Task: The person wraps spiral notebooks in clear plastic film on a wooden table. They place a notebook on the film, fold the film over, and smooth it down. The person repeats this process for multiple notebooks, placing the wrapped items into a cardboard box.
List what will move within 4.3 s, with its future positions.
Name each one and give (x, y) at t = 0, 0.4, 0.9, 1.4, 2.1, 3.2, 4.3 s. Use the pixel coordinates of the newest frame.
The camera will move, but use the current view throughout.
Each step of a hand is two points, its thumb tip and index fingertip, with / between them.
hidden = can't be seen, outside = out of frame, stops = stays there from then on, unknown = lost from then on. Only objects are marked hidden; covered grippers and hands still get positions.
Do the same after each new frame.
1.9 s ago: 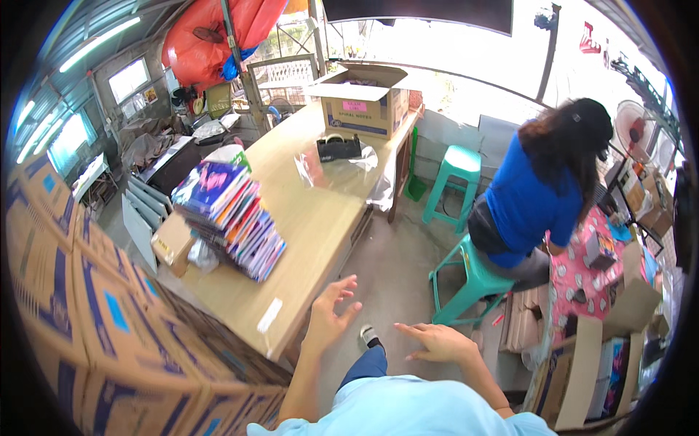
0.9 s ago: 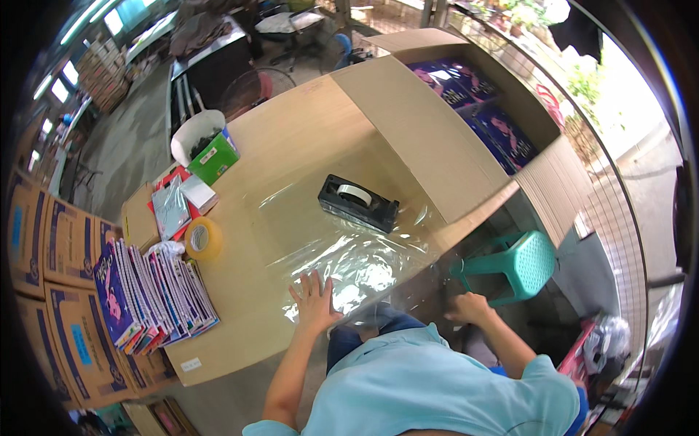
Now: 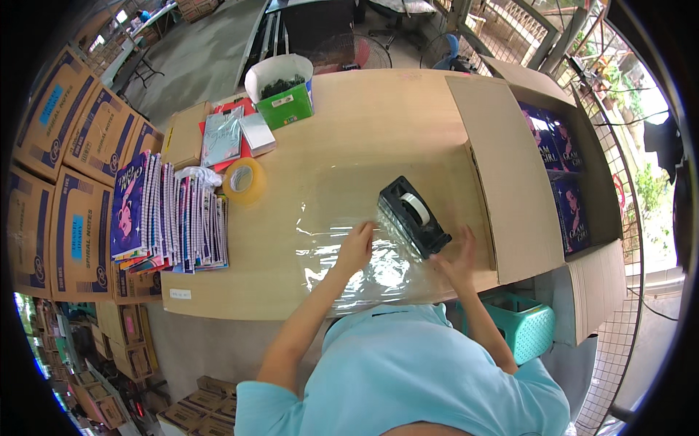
black tape dispenser: (414, 217) (428, 221) (460, 221) stops
bundle of spiral notebooks: (139, 211) (139, 211) (139, 211) (139, 211) (148, 205) (205, 201) (391, 232)
clear plastic film sheet: (366, 245) (366, 241) (381, 228) (370, 242) stops
left hand: (375, 240)/(379, 224) (378, 226)/(374, 200) (380, 225)/(376, 198) (264, 240)/(224, 231) (123, 209)/(130, 215) (159, 234)/(161, 197) (383, 256)/(349, 197)
right hand: (436, 255)/(465, 226) (429, 254)/(455, 241) (454, 251)/(481, 246) (400, 253)/(402, 241) (142, 192)/(163, 200) (248, 173)/(238, 174) (404, 260)/(425, 205)

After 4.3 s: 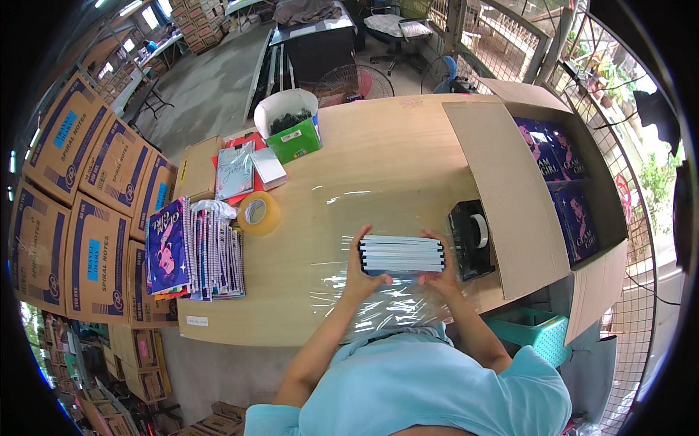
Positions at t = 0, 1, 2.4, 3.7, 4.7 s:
bundle of spiral notebooks: (401, 257) (406, 265) (415, 276) (392, 275) (392, 275)
left hand: (394, 281)/(359, 225) (387, 271)/(375, 245) (389, 296)/(402, 296) (361, 266)/(360, 246) (341, 338)/(345, 335)
right hand: (414, 283)/(433, 228) (414, 275)/(432, 252) (398, 257)/(412, 248) (468, 263)/(495, 256) (436, 282)/(438, 282)

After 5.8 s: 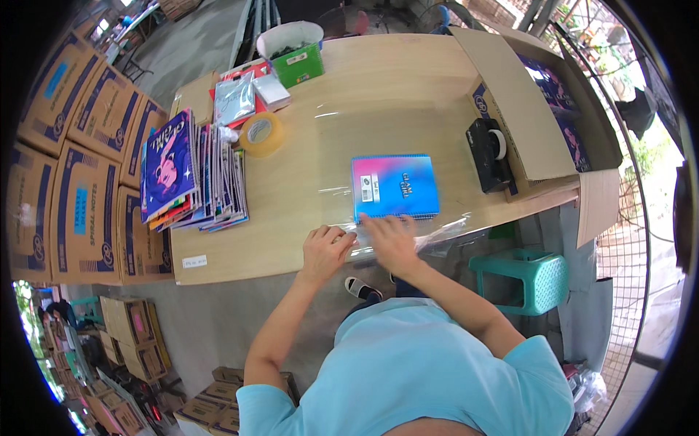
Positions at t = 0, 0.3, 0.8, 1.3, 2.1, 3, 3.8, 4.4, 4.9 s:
clear plastic film sheet: (393, 196) (391, 205) (387, 192) (384, 188) (379, 181) (385, 195) stops
left hand: (354, 245)/(355, 240) (328, 220)/(333, 214) (423, 242)/(417, 208) unknown
right hand: (371, 242)/(362, 223) (464, 207)/(463, 201) (452, 184)/(454, 182) (369, 165)/(379, 170) (387, 119)/(386, 115) (398, 202)/(386, 193) (391, 215)/(390, 210) (395, 220)/(389, 208) (394, 223)/(390, 203)

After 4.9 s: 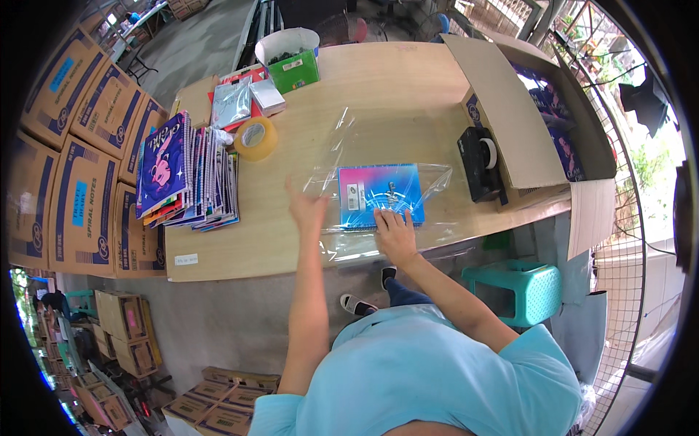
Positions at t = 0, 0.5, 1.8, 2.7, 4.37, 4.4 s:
clear plastic film sheet: (380, 201) (379, 200) (380, 200) (381, 202) (390, 189) (390, 190)
left hand: (326, 197)/(289, 175) (373, 230)/(372, 219) (370, 229)/(370, 220) (375, 229)/(375, 219) (388, 223)/(346, 178) (392, 224)/(348, 179)
right hand: (381, 230)/(378, 210) (391, 231)/(379, 219) (496, 199)/(497, 200) (400, 223)/(415, 219) (407, 215)/(415, 171) (408, 216)/(416, 173)

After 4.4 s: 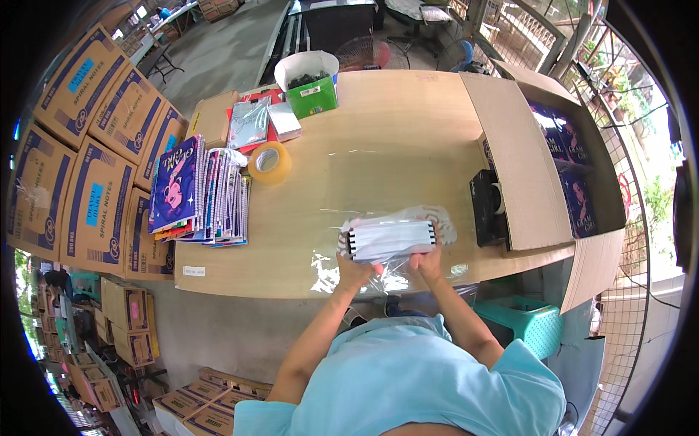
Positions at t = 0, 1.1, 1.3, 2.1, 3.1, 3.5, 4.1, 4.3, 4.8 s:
clear plastic film sheet: (393, 234) (395, 244) (396, 242) (384, 238) (395, 244) (392, 241) (385, 250) (384, 248) (388, 244)
left hand: (390, 270)/(353, 220) (376, 277)/(379, 249) (372, 287)/(384, 245) (389, 307)/(406, 266) (367, 292)/(386, 250) (365, 291)/(384, 251) (365, 289)/(390, 253) (367, 287)/(389, 251) (365, 194)/(343, 143)
right hand: (408, 261)/(423, 216) (446, 251)/(431, 226) (447, 223)/(435, 213) (384, 243)/(397, 169) (509, 210)/(514, 207) (504, 225)/(512, 220) (398, 238)/(408, 179) (386, 234)/(395, 173) (426, 271)/(422, 232)

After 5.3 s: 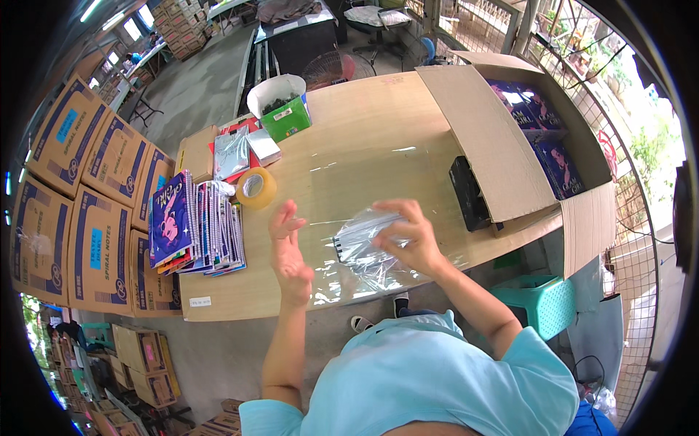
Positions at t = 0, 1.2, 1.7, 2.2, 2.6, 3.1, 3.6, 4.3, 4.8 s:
bundle of spiral notebooks: (371, 239) (373, 238) (380, 236) (387, 236) (385, 236) (381, 233) (386, 230) (369, 240) (366, 251)
clear plastic film sheet: (371, 243) (373, 241) (380, 240) (388, 241) (388, 241) (380, 237) (398, 223) (369, 240) (366, 251)
left hand: (335, 262)/(312, 225) (359, 248)/(359, 244) (366, 255)/(372, 219) (372, 258)/(374, 222) (370, 255)/(371, 220) (373, 254)/(367, 221) (353, 260)/(319, 221) (316, 264)/(313, 228) (373, 266)/(325, 240)
right hand: (382, 250)/(376, 233) (385, 258)/(380, 254) (396, 267)/(380, 259) (496, 193)/(504, 187) (481, 227)/(476, 229) (382, 249)/(386, 258) (410, 253)/(404, 231) (444, 246)/(446, 218) (401, 288)/(409, 215)

